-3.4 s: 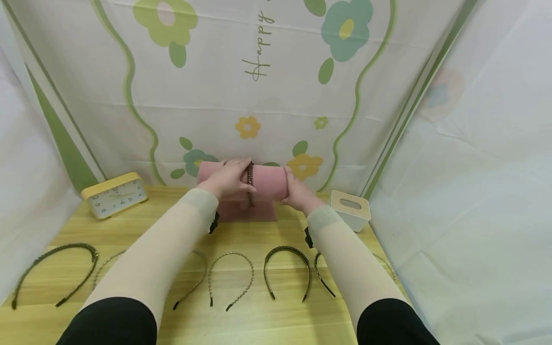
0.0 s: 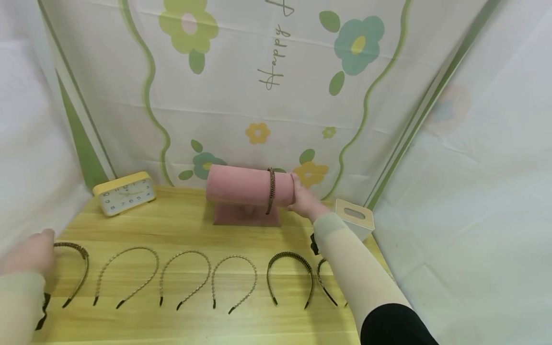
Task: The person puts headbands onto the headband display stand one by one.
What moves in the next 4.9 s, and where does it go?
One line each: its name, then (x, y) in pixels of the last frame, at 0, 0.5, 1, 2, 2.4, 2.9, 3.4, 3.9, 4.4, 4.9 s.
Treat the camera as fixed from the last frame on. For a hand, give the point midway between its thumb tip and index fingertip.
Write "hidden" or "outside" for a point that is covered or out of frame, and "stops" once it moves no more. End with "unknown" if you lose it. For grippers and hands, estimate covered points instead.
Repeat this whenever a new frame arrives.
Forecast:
dark toothed headband: hidden hidden (95, 203) (184, 183) (196, 180) (206, 180) (215, 181) (222, 185) stops

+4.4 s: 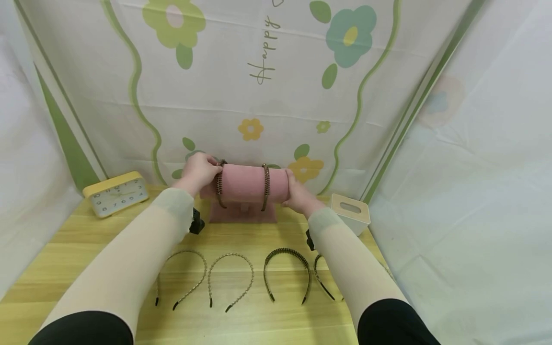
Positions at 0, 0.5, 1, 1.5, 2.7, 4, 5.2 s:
dark toothed headband: (220, 183) (219, 183) (223, 183) (239, 184) (254, 185) stops
left hand: (217, 166) (215, 173) (223, 176) (238, 176) (252, 176) (129, 244) (127, 255)

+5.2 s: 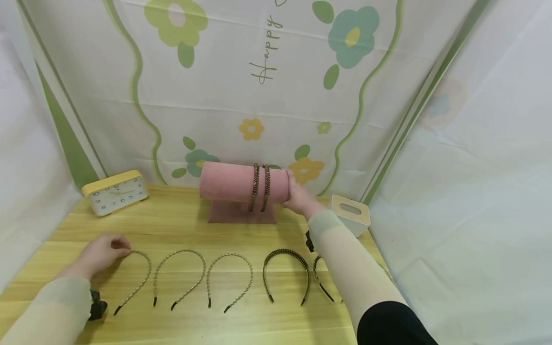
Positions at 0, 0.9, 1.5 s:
thin gold wavy headband: (123, 276) (114, 263) hidden
left hand: (126, 253) (113, 239) unknown

